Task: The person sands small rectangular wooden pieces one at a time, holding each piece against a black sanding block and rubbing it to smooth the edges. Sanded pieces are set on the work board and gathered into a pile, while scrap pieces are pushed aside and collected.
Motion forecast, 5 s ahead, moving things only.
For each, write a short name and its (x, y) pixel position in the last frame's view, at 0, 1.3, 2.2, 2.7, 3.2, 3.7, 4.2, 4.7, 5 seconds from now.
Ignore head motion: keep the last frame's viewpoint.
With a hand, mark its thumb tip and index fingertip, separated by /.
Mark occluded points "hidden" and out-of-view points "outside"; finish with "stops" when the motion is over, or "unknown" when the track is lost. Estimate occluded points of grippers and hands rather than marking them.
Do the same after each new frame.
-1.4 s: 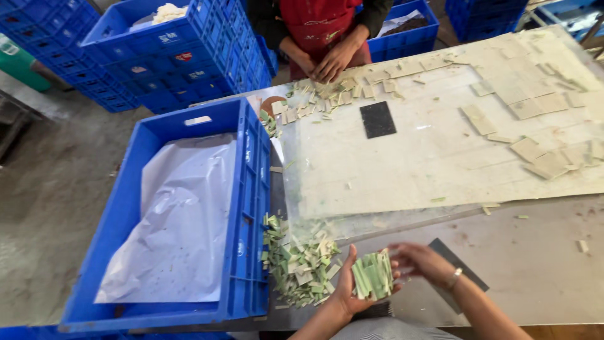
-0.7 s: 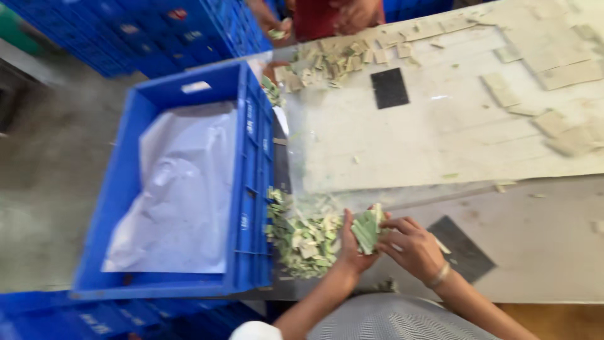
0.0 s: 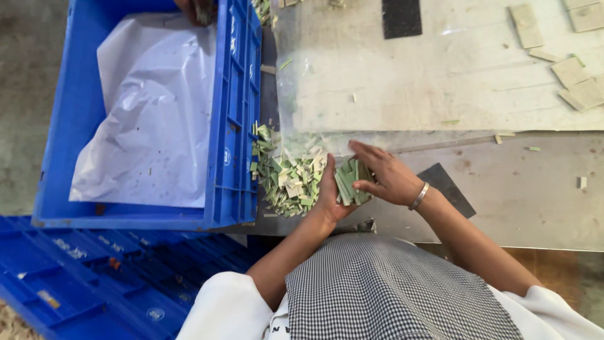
bundle of green and cream strips: (352, 180) (360, 191) (362, 179) (363, 181) (353, 190) (320, 209) (323, 205) (331, 208) (336, 226)
left hand: (328, 152)/(361, 154) (327, 164)/(363, 162) (321, 161)/(356, 161) (331, 159)/(366, 160) (326, 164)/(360, 165) (305, 180)/(343, 182) (311, 175)/(349, 174) (317, 180)/(353, 189) (328, 187)/(356, 196)
right hand: (350, 194)/(350, 141) (356, 196)/(352, 189) (393, 185)/(393, 175) (389, 181)/(390, 173) (368, 183)/(362, 156) (347, 176)/(336, 169) (349, 166)/(344, 161) (344, 194)/(333, 184) (344, 219)/(330, 192)

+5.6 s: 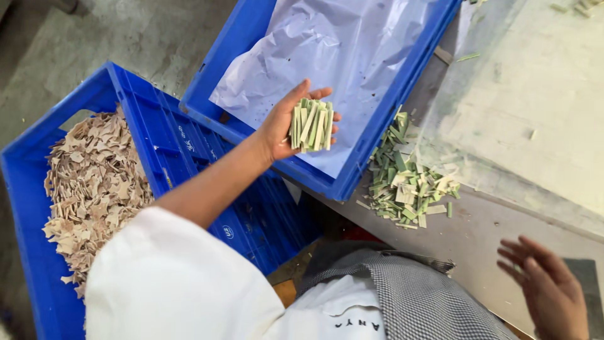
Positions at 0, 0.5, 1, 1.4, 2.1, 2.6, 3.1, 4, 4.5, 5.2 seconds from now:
bundle of green and cream strips: (311, 125) (334, 168) (331, 166) (326, 161) (317, 158) stops
black rectangular sanding plate: (580, 295) (580, 295) (580, 295) (580, 295) (558, 287) (550, 282) (573, 293) stops
small stack of ridged square pieces: hidden hidden hidden hidden hidden hidden outside outside (462, 176) (426, 155)
left hand: (309, 86)/(335, 97) (355, 160)/(351, 164) (317, 169)/(320, 142) (312, 157)/(308, 148) (310, 142)/(305, 136) (481, 208)/(509, 177) (488, 235)/(507, 227) (493, 224)/(510, 214) (466, 178)/(475, 165) (423, 163)/(430, 139)
right hand: (529, 262)/(520, 240) (547, 284)/(539, 262) (539, 268)/(532, 250) (542, 272)/(536, 250) (564, 296)/(576, 279) (506, 277)/(555, 274) outside outside (527, 207)/(540, 197) (535, 270)/(547, 255)

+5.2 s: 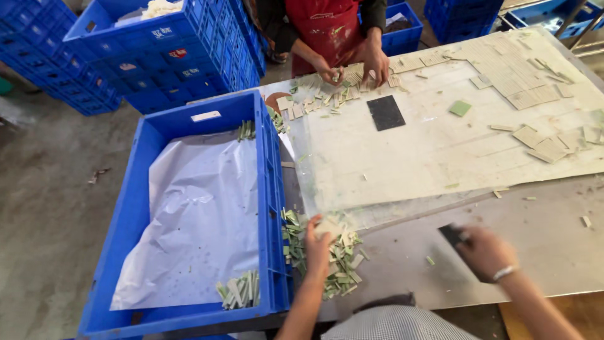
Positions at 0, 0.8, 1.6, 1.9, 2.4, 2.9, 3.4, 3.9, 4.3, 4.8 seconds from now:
black rectangular sanding plate: (466, 251) (511, 244) (442, 241) (439, 239) (428, 252) (422, 252) (421, 252) (407, 241) (419, 250) (416, 251)
small stack of ridged square pieces: (328, 228) (409, 264) (397, 247) (398, 251) (403, 253) stops
left hand: (331, 234)/(323, 216) (407, 263)/(414, 245) (407, 262)/(398, 243) (405, 265)/(399, 249) (409, 270)/(404, 252) (411, 269)/(406, 253) (412, 270)/(406, 253) (414, 269)/(405, 253) (407, 270)/(402, 254) (409, 271)/(405, 256)
right hand: (453, 253)/(449, 238) (495, 233)/(499, 221) (442, 246)/(433, 233) (438, 242)/(429, 231) (433, 254)/(430, 229) (428, 254)/(424, 227) (426, 255)/(420, 229) (413, 240)/(406, 218) (426, 249)/(422, 222) (424, 251)/(419, 226)

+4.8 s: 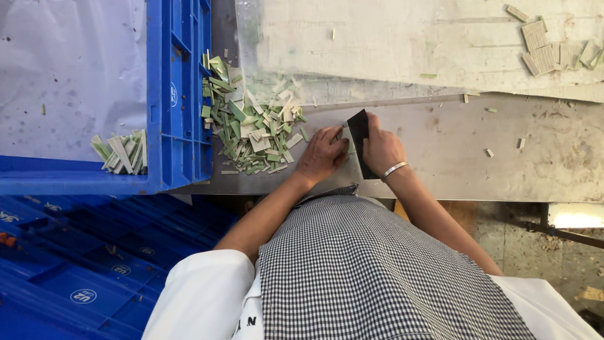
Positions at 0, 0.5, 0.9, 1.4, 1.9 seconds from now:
black rectangular sanding plate: (363, 144) (371, 130) (364, 142) (369, 130) (360, 145)
right hand: (366, 141)/(371, 114) (372, 127)/(379, 98) (366, 138)/(371, 111) (371, 127)/(378, 99) (363, 141)/(366, 115)

